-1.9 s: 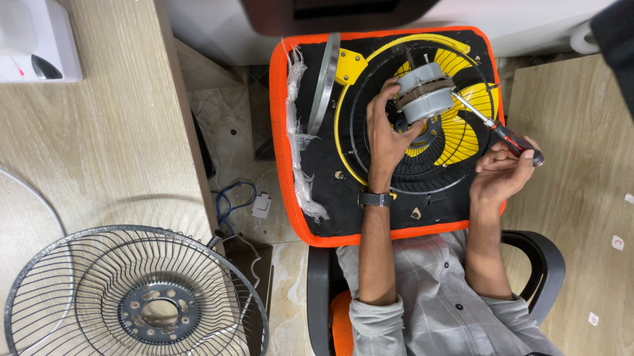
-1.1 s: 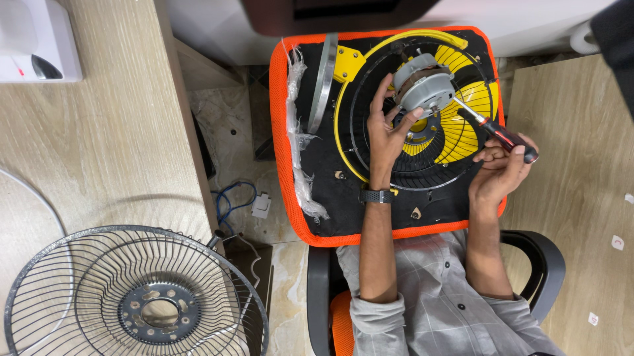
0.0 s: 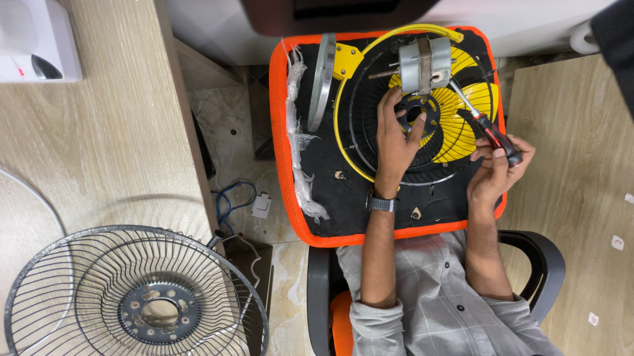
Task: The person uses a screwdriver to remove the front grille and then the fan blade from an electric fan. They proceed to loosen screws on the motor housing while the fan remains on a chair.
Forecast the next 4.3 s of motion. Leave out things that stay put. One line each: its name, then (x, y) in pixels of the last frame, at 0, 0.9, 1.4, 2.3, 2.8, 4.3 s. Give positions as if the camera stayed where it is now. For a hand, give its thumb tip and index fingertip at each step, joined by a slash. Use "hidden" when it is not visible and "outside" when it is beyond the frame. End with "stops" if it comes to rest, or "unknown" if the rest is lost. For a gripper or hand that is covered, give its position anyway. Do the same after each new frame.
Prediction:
red and black screwdriver: (488, 129) (472, 137) (476, 137) (482, 120) (495, 119) (509, 119)
left hand: (423, 116)/(399, 87) (425, 115)/(421, 71) (422, 126)/(424, 109) (425, 128)/(429, 120) (421, 113)/(399, 82) (428, 117)/(405, 82)
right hand: (502, 146)/(513, 138) (489, 142)/(494, 141) (498, 144)/(499, 138) (476, 123)/(489, 113) (520, 123)/(513, 111) (548, 126)/(526, 117)

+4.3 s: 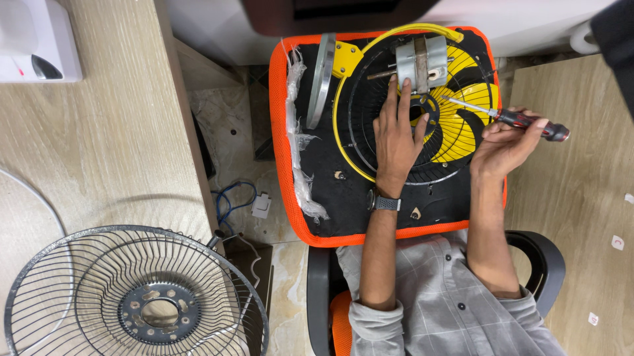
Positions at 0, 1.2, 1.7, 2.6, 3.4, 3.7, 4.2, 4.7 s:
red and black screwdriver: (509, 119) (455, 111) (466, 131) (480, 120) (476, 115) (479, 113) (482, 115) (484, 116)
grey metal fan motor: (421, 64) (424, 86) (405, 106) (410, 103) (403, 112) (401, 111) (408, 114) (408, 114)
left hand: (428, 116)/(405, 82) (438, 124)/(394, 82) (418, 127)/(374, 93) (424, 126)/(380, 99) (432, 116)/(379, 107) (430, 118)/(386, 102) (426, 125)/(419, 105) (422, 127)/(422, 110)
right hand: (547, 126)/(526, 116) (428, 106)/(443, 87) (481, 118)/(471, 104) (507, 121)/(494, 109) (494, 118)/(489, 105) (500, 117)/(494, 106) stops

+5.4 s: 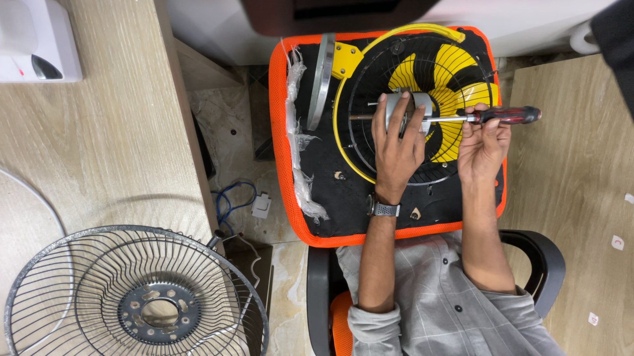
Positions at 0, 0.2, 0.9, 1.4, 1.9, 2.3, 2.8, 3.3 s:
left hand: (418, 128)/(423, 108) (420, 128)/(423, 108) (416, 126)/(418, 107) (412, 125)/(414, 105) stops
right hand: (494, 121)/(494, 109) (501, 119)/(497, 110) (492, 119)/(497, 99) (496, 118)/(504, 96) (493, 117)/(497, 105) stops

